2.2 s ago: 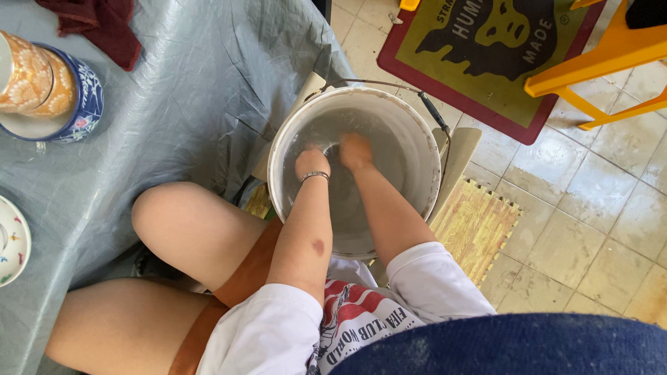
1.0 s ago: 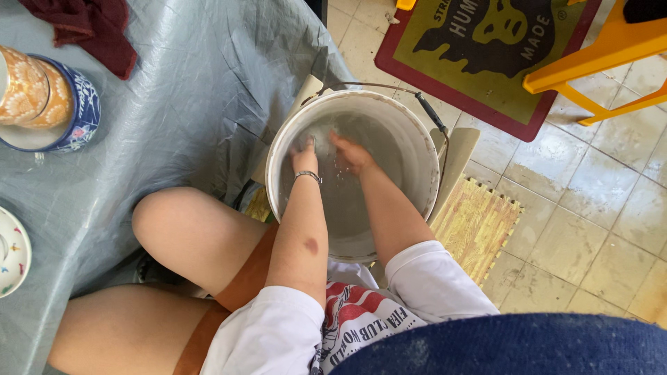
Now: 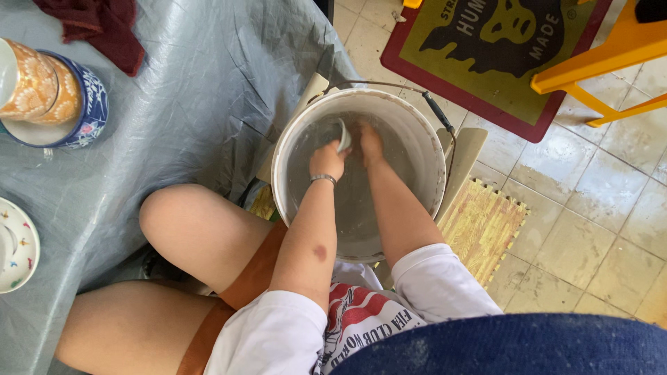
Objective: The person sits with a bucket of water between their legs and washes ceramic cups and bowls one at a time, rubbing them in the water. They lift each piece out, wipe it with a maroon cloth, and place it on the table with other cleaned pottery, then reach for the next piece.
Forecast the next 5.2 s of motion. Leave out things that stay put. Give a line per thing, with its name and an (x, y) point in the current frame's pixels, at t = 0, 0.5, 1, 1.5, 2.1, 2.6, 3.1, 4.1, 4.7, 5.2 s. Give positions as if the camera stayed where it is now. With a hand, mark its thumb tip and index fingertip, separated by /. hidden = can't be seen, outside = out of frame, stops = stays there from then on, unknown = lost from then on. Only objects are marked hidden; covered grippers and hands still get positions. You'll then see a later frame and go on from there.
small pale blue ceramic bowl: (338, 135) (335, 146) (358, 147) (346, 150) (346, 148) (341, 156) (335, 153) hidden (365, 164) (341, 157)
left hand: (350, 145)/(349, 141) (344, 132)/(332, 133) (345, 108)/(361, 117) (341, 157)/(342, 157) (325, 109)/(336, 120) (340, 133)/(328, 131) (313, 119)/(316, 125) (325, 151)/(319, 154) (361, 120)/(369, 129) (338, 132)/(327, 145)
right hand: (356, 98)/(341, 107) (337, 117)/(333, 123) (365, 99)/(350, 100) (343, 117)/(334, 125) (343, 107)/(328, 117) (340, 128)/(340, 136) (340, 118)/(331, 128) (337, 121)/(332, 122) (350, 110)/(338, 112) (342, 113)/(337, 115)

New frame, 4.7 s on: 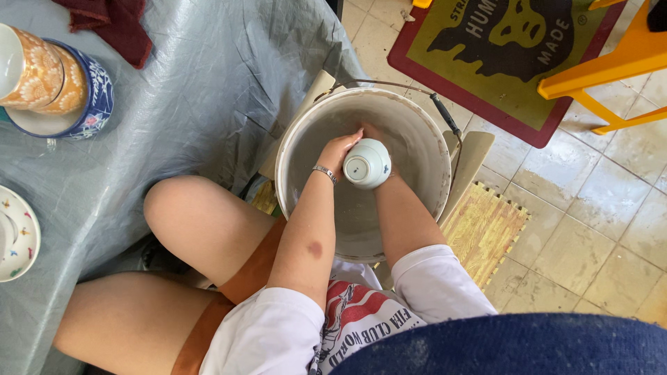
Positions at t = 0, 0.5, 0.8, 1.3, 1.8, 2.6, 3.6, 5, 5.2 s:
small pale blue ceramic bowl: (367, 164) (343, 155) (341, 150) (339, 141) (338, 149) hidden hidden (340, 136) (344, 127)
left hand: (365, 119)/(373, 128) (341, 129)/(329, 142) (325, 147)/(323, 148) (331, 112)/(317, 123) (330, 115)/(318, 120) (343, 178)/(340, 173) (350, 174)/(341, 167) (344, 180)/(335, 174) (343, 178)/(338, 171)
right hand: (354, 108)/(341, 110) (346, 111)/(341, 113) (323, 130)/(323, 137) (339, 96)/(329, 98) (329, 120)/(321, 110) (343, 160)/(346, 155) (329, 161)/(337, 150) (336, 107)/(330, 111) (340, 86)/(329, 96)

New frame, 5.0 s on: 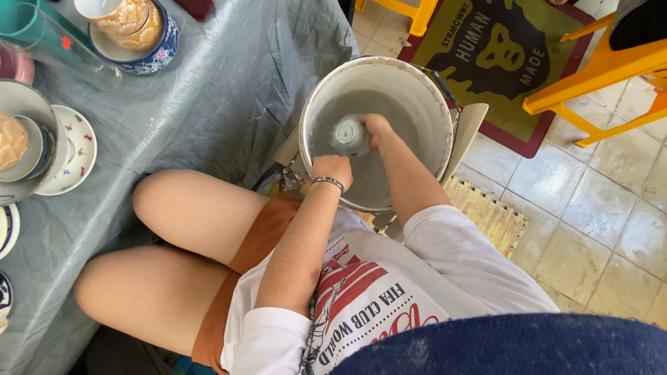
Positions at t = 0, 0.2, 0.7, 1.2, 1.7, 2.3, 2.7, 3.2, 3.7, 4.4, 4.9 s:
small pale blue ceramic bowl: (348, 134) (353, 121) (363, 167) (360, 128) (360, 108) (361, 112) (361, 114) (350, 115) (353, 128) (355, 143) (368, 130)
left hand: (350, 175)/(342, 171) (350, 174)/(345, 169) (351, 173)/(346, 168) (351, 173)/(346, 166) (351, 172)/(345, 166) (348, 171)/(345, 168) (342, 169)/(344, 168) (343, 165)/(346, 167) (346, 166)/(348, 165) (347, 165)/(346, 164) (348, 120)/(330, 116)
right hand: (345, 107)/(339, 113) (351, 85)/(341, 94) (333, 156)/(341, 159) (351, 123)/(358, 119) (367, 68)/(348, 77) (366, 144)/(370, 140) (363, 95)/(368, 101) (350, 82)/(339, 91) (358, 119)/(364, 112) (345, 120)/(341, 128) (377, 111)/(381, 115)

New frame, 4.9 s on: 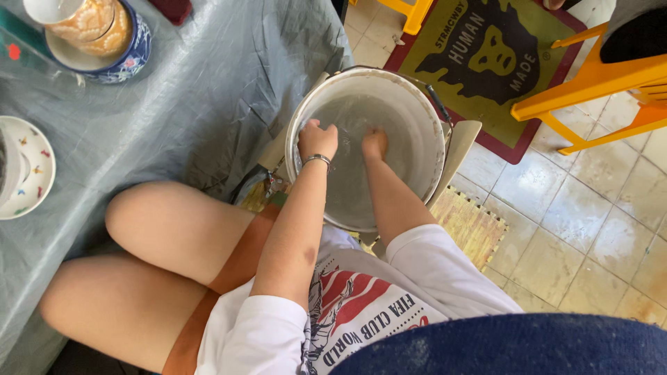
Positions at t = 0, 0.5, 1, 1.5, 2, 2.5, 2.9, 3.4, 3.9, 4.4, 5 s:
small pale blue ceramic bowl: (357, 132) (344, 162) (336, 146) (351, 169) (346, 154) (331, 144) (332, 159) (324, 140) stops
left hand: (337, 123)/(318, 117) (355, 133)/(340, 143) (349, 142)/(340, 149) (353, 186)/(343, 172) (359, 167)/(350, 163) (352, 156)/(346, 150) (340, 140)/(328, 150) (338, 155)/(335, 156) (329, 189)/(323, 182) (329, 191)/(327, 186) (327, 184)/(326, 179)
right hand: (368, 114)/(371, 118) (339, 131)/(334, 145) (331, 124)/(321, 127) (336, 146)/(334, 156) (338, 137)/(324, 148) (331, 129)/(317, 140) (327, 116)/(313, 143) (325, 138)/(324, 142) (335, 184)/(334, 175) (332, 138)/(314, 119) (348, 161)/(347, 154)

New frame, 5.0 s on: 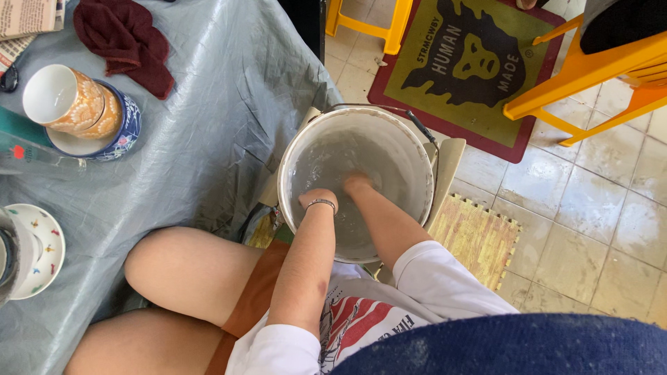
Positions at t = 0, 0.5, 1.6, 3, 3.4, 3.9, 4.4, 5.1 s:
small pale blue ceramic bowl: (317, 167) (319, 167) (350, 149) (352, 95) (335, 111) (339, 116) (337, 116) (393, 87)
left hand: (328, 207)/(327, 202) (345, 216)/(338, 207) (336, 210)/(337, 206) (354, 200)/(341, 200) (351, 197)/(338, 197) (351, 198)/(338, 198) (350, 198)/(337, 199) (349, 194)/(339, 193)
right hand: (345, 182)/(344, 175) (334, 164)/(318, 149) (351, 157)/(343, 136) (371, 104)/(343, 87) (363, 121)/(321, 116) (366, 123)/(325, 119) (362, 125)/(320, 123) (422, 95)/(411, 68)

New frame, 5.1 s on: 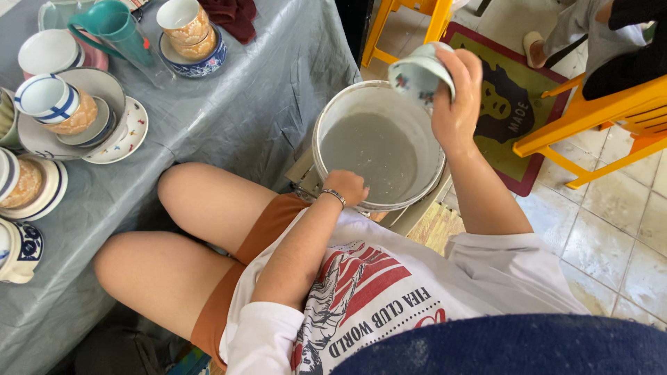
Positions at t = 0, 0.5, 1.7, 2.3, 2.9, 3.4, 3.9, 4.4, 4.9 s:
small pale blue ceramic bowl: (421, 79) (404, 104) (371, 147) (364, 156) (363, 135) (361, 133) (359, 126) (381, 135) (407, 112)
left hand: (367, 190)/(357, 190) (364, 187)/(355, 190) (375, 181)/(353, 175) (344, 166)/(351, 137) (337, 146)/(342, 109) (338, 149)/(338, 109) (337, 142)/(333, 106) (358, 151)/(353, 116) (348, 186)/(345, 168)
right hand: (444, 91)/(438, 62) (418, 111)/(420, 76) (382, 155)/(380, 128) (380, 173)/(367, 134) (409, 146)/(412, 145) (419, 155)/(420, 151) (365, 167)/(373, 116) (394, 146)/(390, 112) (408, 126)/(426, 98)

